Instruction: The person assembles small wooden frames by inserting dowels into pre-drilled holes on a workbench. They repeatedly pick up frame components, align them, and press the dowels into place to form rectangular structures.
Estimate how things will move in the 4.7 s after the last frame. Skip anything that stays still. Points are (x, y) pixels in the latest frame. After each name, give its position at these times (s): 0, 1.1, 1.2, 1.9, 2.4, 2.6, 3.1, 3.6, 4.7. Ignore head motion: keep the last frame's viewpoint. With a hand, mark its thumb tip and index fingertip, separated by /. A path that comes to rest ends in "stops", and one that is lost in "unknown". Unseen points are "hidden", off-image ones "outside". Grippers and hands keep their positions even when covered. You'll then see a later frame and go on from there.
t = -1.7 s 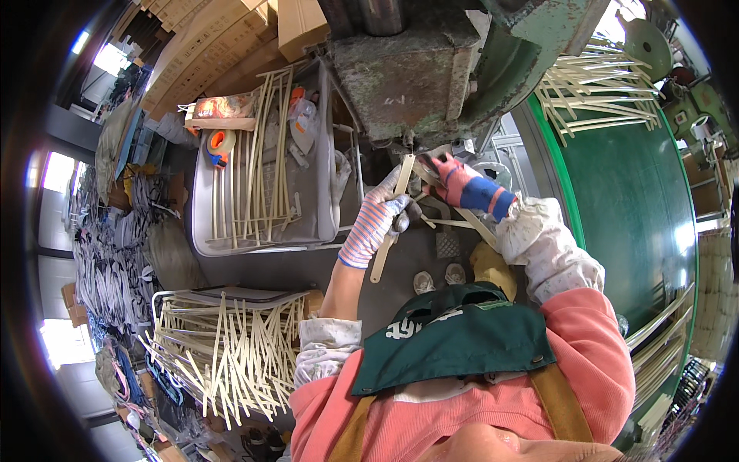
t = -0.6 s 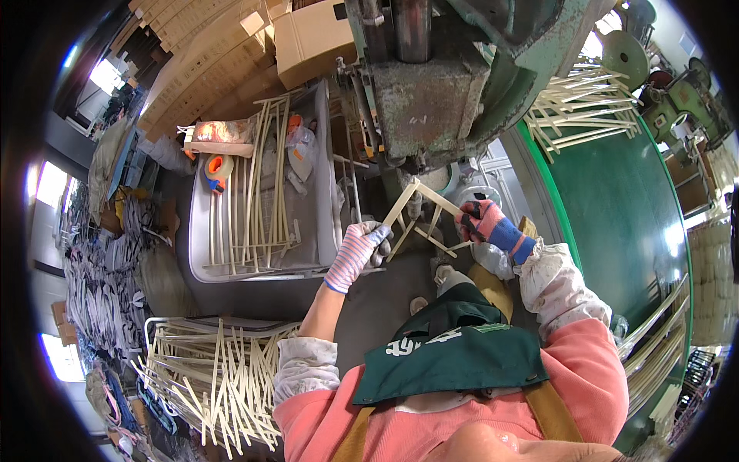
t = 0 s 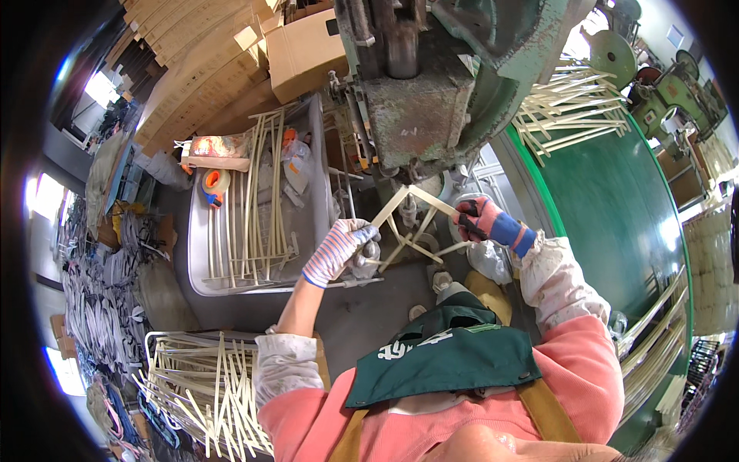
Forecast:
cream folding slatted frame: (413, 216) (411, 335) (428, 355) (427, 275) (425, 238) (427, 235) (424, 237) (419, 238) (427, 242)
left hand: (374, 231)/(377, 240) (278, 382)/(286, 381) (319, 386)/(322, 388) (416, 257)/(421, 261) (418, 200)/(415, 209) (417, 200)/(414, 207) (414, 205)/(415, 210) (410, 208)/(411, 213) (412, 211)/(408, 197)
right hand: (456, 220)/(456, 227) (531, 246)/(509, 242) (532, 262)/(512, 261) (461, 239)/(452, 230) (434, 209)/(427, 203) (435, 188)/(431, 186) (416, 182)/(415, 178) (418, 180)/(416, 175) (409, 200)/(403, 196)

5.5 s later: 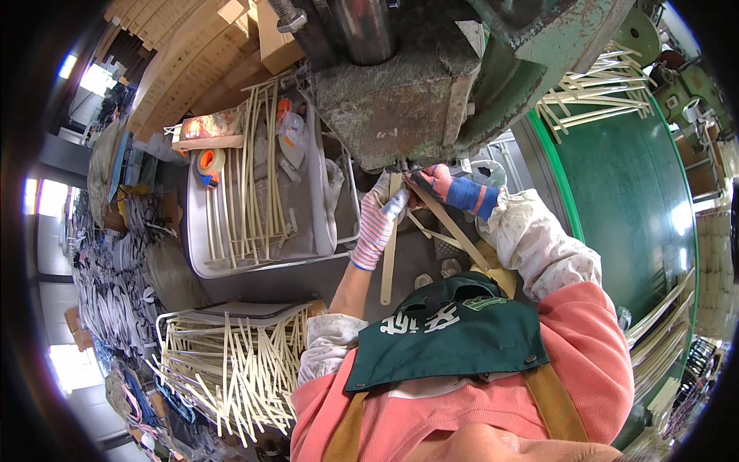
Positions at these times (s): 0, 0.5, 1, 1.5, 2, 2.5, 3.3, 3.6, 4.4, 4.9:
cream folding slatted frame: (420, 229) (407, 224) (413, 220) (415, 215) (414, 209) (414, 219) (616, 313) (674, 341) (607, 207) (611, 149)
left hand: (407, 193)/(410, 186) (406, 195)/(411, 186) (410, 192)/(414, 180) (389, 243)/(396, 249) (366, 231)/(369, 244) (367, 251)/(356, 251) (587, 333)/(609, 284) (692, 328)/(687, 315) (571, 226)/(578, 212) (575, 204)/(587, 182)
right hand: (405, 170)/(406, 189) (411, 177)/(404, 189) (420, 199)/(416, 172) (453, 213)/(448, 219) (460, 199)/(459, 208) (480, 225)/(473, 218) (692, 333)/(699, 301) unknown

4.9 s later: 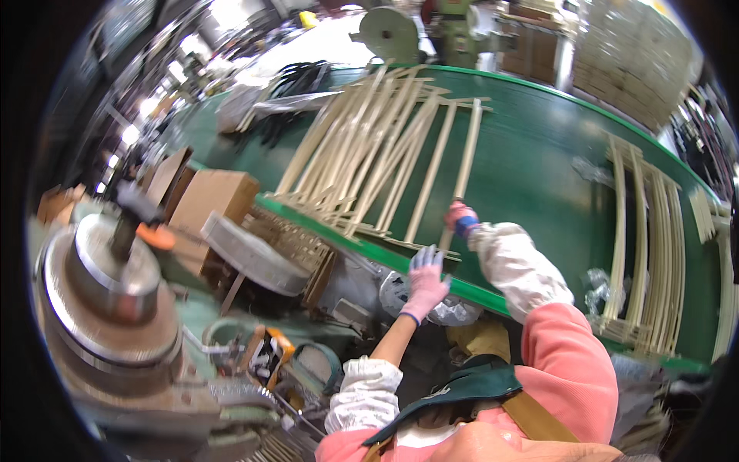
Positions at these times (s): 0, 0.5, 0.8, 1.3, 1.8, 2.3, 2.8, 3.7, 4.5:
cream folding slatted frame: (627, 231) (627, 231) (627, 231) (625, 240) (600, 225) (579, 216) (591, 216) (618, 242) (397, 437)
stack of cream frame sections: (628, 240) (628, 240) (628, 240) (620, 245) (593, 230) (572, 224) (570, 235) stops
crumpled clear plastic wrap: (600, 291) (600, 291) (600, 291) (600, 291) (574, 277) (546, 261) (553, 257) (495, 292) (495, 292)
left hand: (447, 276)/(439, 248) (447, 302)/(444, 280) (531, 329)/(539, 309) (604, 312)/(594, 298) (575, 299)/(574, 285) (521, 263)/(530, 268) (538, 250)/(535, 249) (633, 350)/(638, 317) (376, 419)/(370, 412)
right hand: (443, 215)/(450, 212) (607, 321)/(620, 299) (636, 295)/(642, 283) (623, 282)/(624, 280) (588, 274)/(598, 271) (541, 294)/(555, 269) (576, 289)/(578, 289) unknown

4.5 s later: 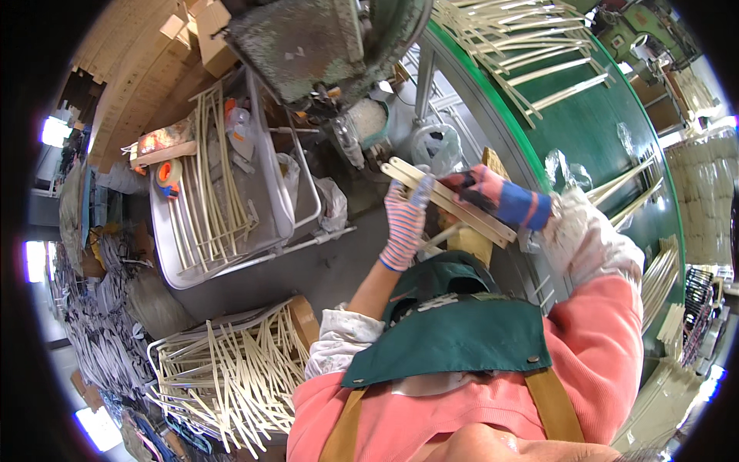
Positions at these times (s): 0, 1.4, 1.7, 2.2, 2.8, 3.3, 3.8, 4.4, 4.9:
cream folding slatted frame: (448, 208) (396, 266) (392, 282) (331, 289) (429, 230) (377, 175) (378, 161) (366, 173) (356, 180)
left hand: (429, 181)/(426, 172) (440, 362)/(427, 321) (423, 358)/(404, 315) (265, 349)/(231, 310) (290, 259)/(291, 247) (337, 162)/(323, 165) (355, 129)/(348, 134) (342, 160)/(334, 149) (345, 167)/(332, 141)
right hand: (454, 200)/(434, 189) (403, 235)/(403, 241) (394, 237)/(396, 244) (402, 222)/(408, 229) (622, 128)/(622, 122) (439, 155)/(430, 149) (395, 152)/(387, 156) (351, 129)/(352, 128) (356, 124)/(350, 126)

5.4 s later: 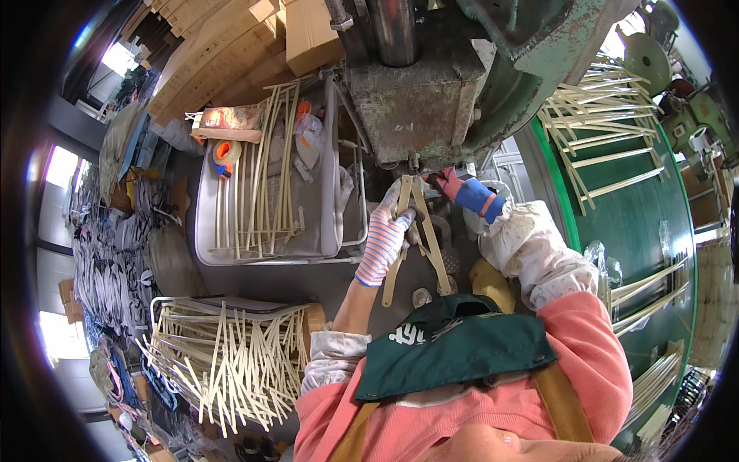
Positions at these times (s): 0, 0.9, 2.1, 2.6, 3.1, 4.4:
cream folding slatted frame: (416, 234) (414, 223) (414, 229) (417, 218) (418, 210) (350, 322)
left hand: (412, 213)/(405, 184) (412, 205)/(409, 178) (390, 231)/(394, 235) (386, 226)/(394, 234) (381, 222)/(379, 234) (168, 349)/(175, 343)
right hand: (430, 185)/(421, 179) (452, 232)/(440, 192) (442, 206)/(440, 193) (461, 202)/(463, 212) (464, 209)/(461, 214) (500, 232)/(489, 228)

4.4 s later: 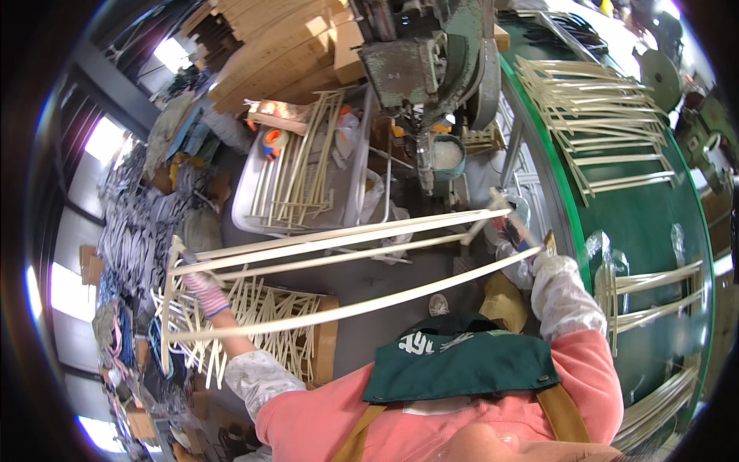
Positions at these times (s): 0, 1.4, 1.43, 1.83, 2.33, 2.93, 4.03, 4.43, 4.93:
cream folding slatted frame: (352, 260) (431, 186) (430, 184) (430, 187) (429, 189) (431, 192) (431, 197) (431, 188) (425, 188)
left hand: (186, 252)/(195, 253) (424, 155)/(423, 168) (423, 153)/(422, 167) (423, 155)/(423, 161) (423, 159)/(420, 165) (424, 157)/(423, 161) (418, 165)/(418, 152) (418, 162)/(423, 154) (422, 163)/(426, 156)
right hand: (502, 214)/(493, 212) (449, 177)/(446, 176) (447, 176)/(444, 175) (448, 166)/(446, 165) (433, 160)/(429, 162) (434, 157)/(429, 159) (428, 161)/(424, 158) (427, 152)/(428, 169) (429, 166)/(429, 163)

